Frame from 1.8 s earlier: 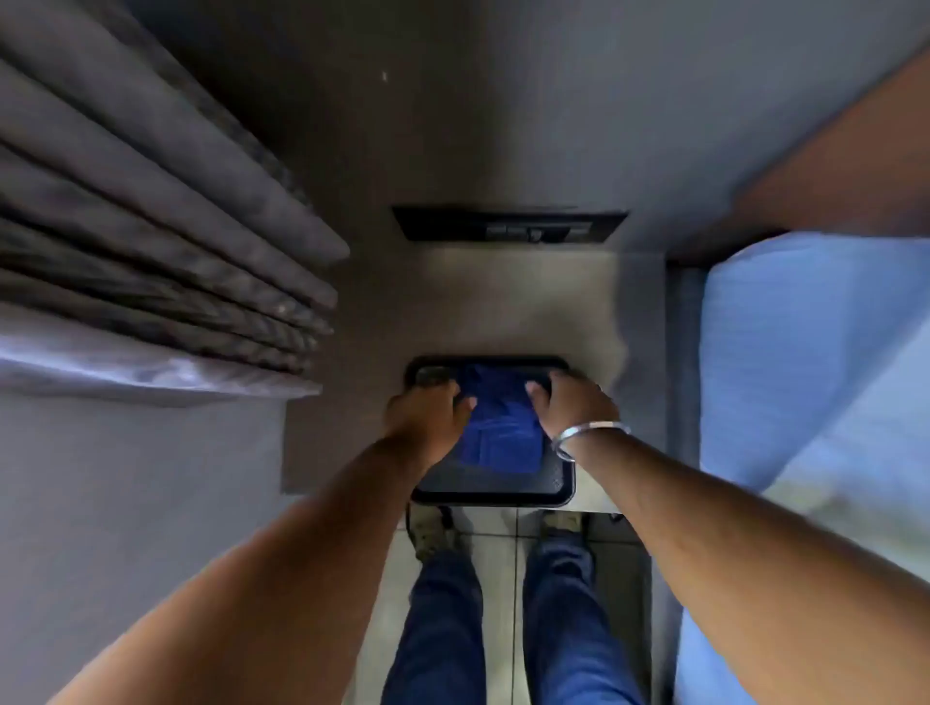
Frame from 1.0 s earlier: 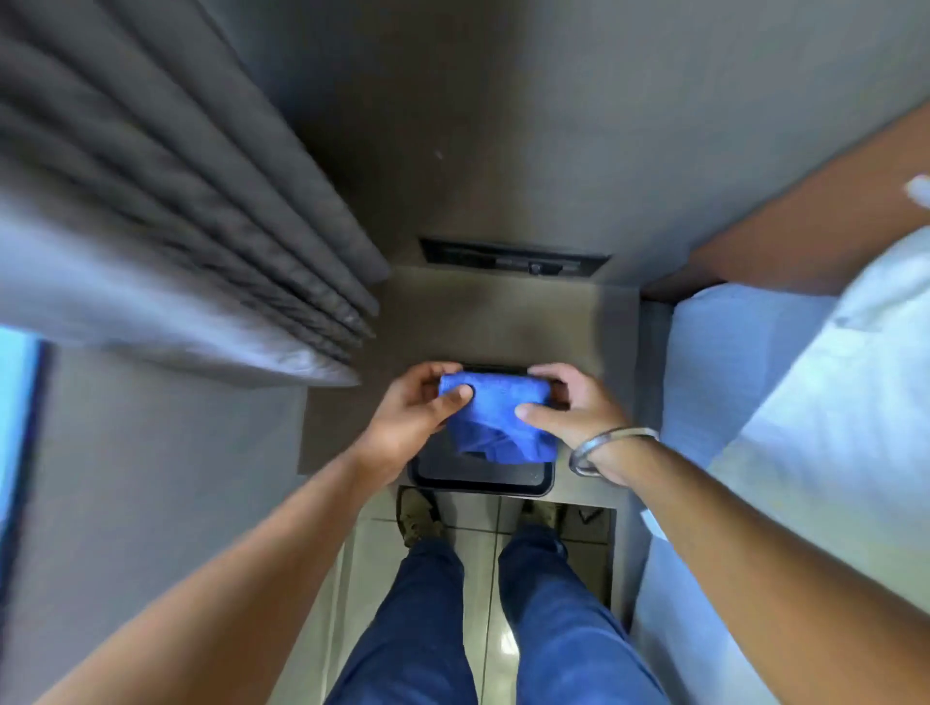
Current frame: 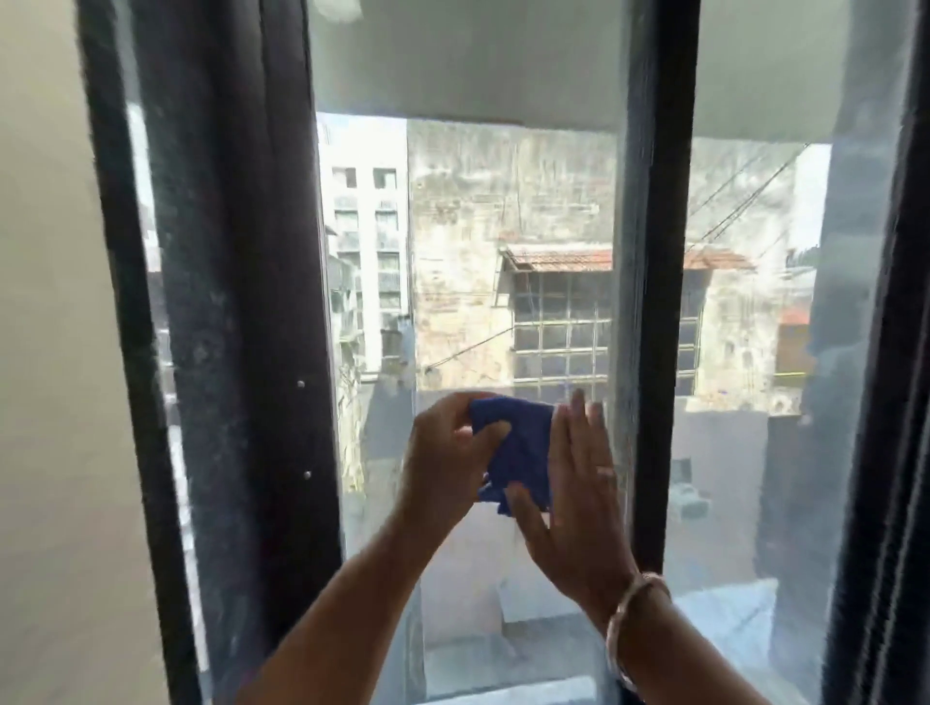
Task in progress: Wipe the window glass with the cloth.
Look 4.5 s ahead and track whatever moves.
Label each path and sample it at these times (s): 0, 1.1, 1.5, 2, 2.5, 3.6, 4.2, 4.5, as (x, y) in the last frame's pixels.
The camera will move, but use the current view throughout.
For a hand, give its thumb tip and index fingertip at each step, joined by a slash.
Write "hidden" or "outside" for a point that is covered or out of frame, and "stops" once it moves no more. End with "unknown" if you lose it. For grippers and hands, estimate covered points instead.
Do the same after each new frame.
blue cloth: (517, 452) (487, 364) (494, 342) (493, 324) (432, 350) (514, 406) (483, 361) (494, 460)
left hand: (502, 423)/(511, 407) (410, 472)/(360, 417) (410, 472)/(361, 419) (411, 474)/(360, 420) (408, 469)/(358, 418) (410, 468)/(354, 418) (421, 472)/(355, 418) (412, 484)/(358, 418)
right hand: (523, 467)/(560, 400) (471, 399)/(451, 350) (484, 366)/(467, 318) (483, 352)/(468, 301) (424, 380)/(394, 334) (509, 429)/(482, 392) (484, 387)/(454, 345) (515, 481)/(463, 463)

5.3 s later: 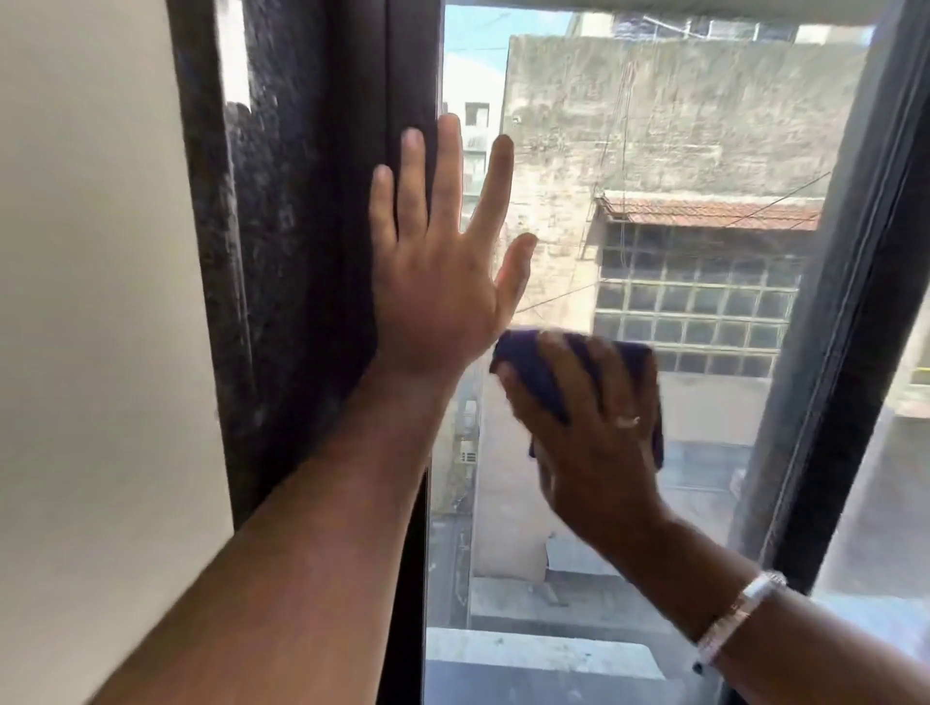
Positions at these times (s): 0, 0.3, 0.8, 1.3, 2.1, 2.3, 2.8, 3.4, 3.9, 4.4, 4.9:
blue cloth: (567, 385) (655, 322) (533, 388) (582, 377) (728, 255) (596, 459) (600, 443) (667, 402) (693, 252) (638, 443) outside
left hand: (516, 226)/(486, 140) (517, 225)/(483, 142) (523, 225)/(493, 142) (518, 228)/(488, 142) (519, 228)/(491, 140) (521, 231)/(490, 144) (521, 232)/(489, 143) (522, 233)/(489, 145) (524, 230)/(491, 140) (518, 234)/(490, 143) outside
right hand: (549, 425)/(511, 362) (632, 354)/(613, 299) (539, 429)/(514, 358) (562, 413)/(529, 355) (691, 305)/(699, 224) (588, 494)/(535, 455) (606, 477)/(541, 437) (674, 439)/(619, 390) (683, 296)/(649, 230) (654, 464)/(589, 433) outside

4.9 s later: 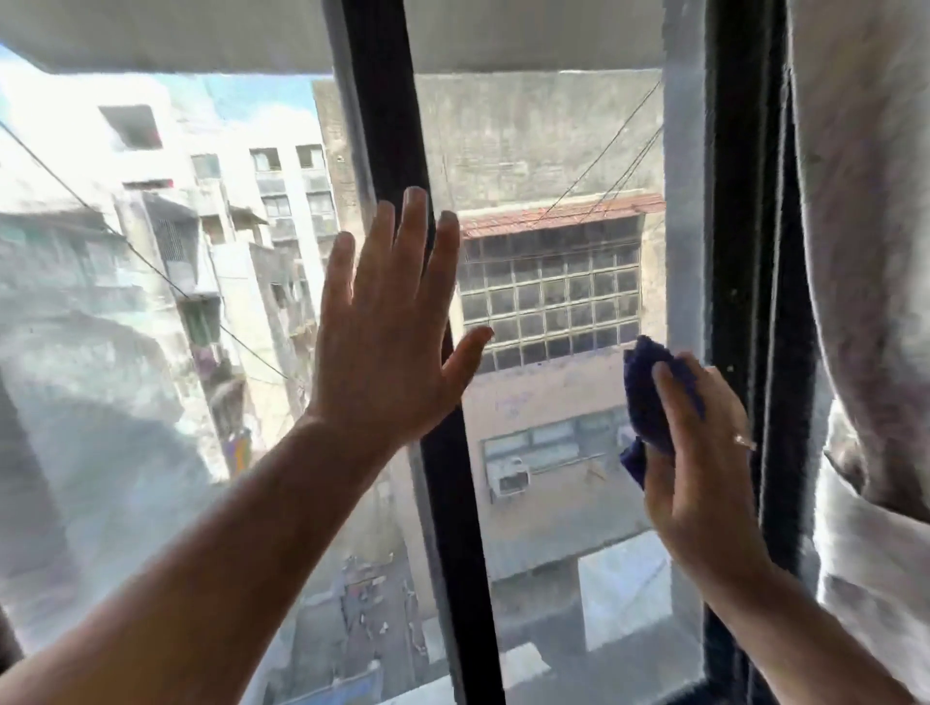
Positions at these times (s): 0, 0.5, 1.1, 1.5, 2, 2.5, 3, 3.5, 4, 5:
blue cloth: (661, 404) (667, 301) (576, 292) (586, 325) (550, 368) (601, 319) (517, 293) (514, 249) (502, 362) (564, 399)
left hand: (483, 312)/(435, 209) (513, 312)/(434, 228) (527, 323)/(436, 229) (530, 323)/(435, 229) (534, 328)/(438, 231) (470, 307)/(428, 221) (448, 312)/(415, 225) stops
right hand: (656, 422)/(658, 369) (647, 315)/(670, 268) (566, 316)/(572, 270) (579, 348)/(585, 300) (543, 387)/(542, 341) (584, 344)/(601, 295) (508, 330)/(513, 270) (513, 280)/(510, 226) (502, 382)/(489, 334) (563, 407)/(555, 367)

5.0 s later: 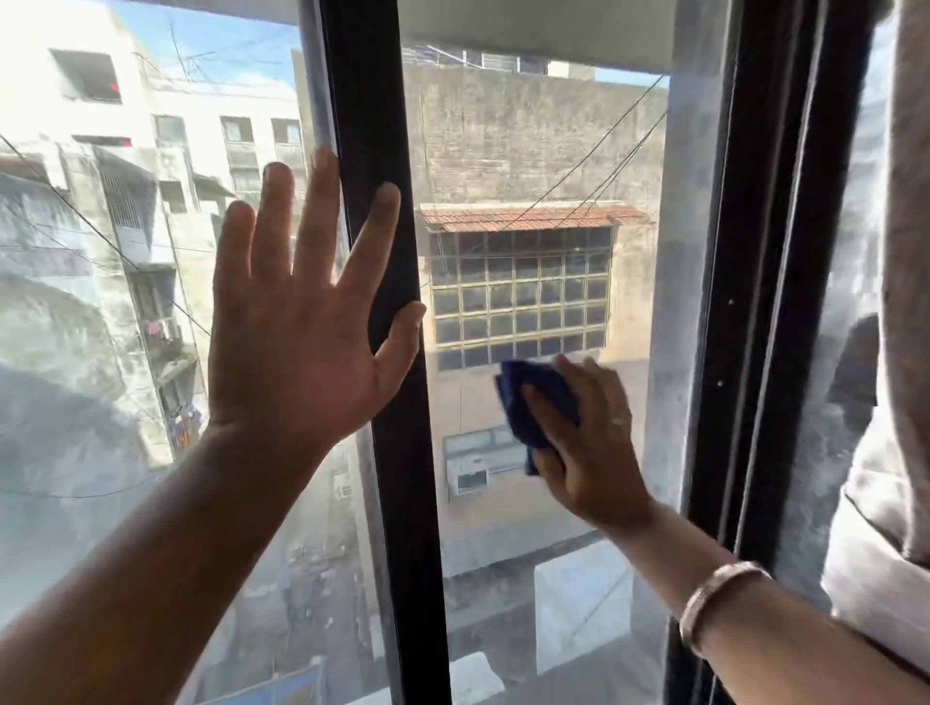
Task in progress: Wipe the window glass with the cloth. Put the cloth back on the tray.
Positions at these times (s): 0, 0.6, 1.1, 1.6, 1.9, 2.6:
blue cloth: (539, 408) (532, 377) (478, 409) (475, 401) (488, 442) outside
left hand: (408, 291)/(371, 178) (411, 291)/(374, 178) (413, 293)/(372, 176) (411, 296)/(374, 180) (411, 297)/(375, 184) outside/(632, 602)
right hand: (537, 417)/(532, 371) (525, 390)/(520, 340) (459, 433)/(445, 384) (470, 423)/(466, 368) (513, 423)/(546, 348) outside

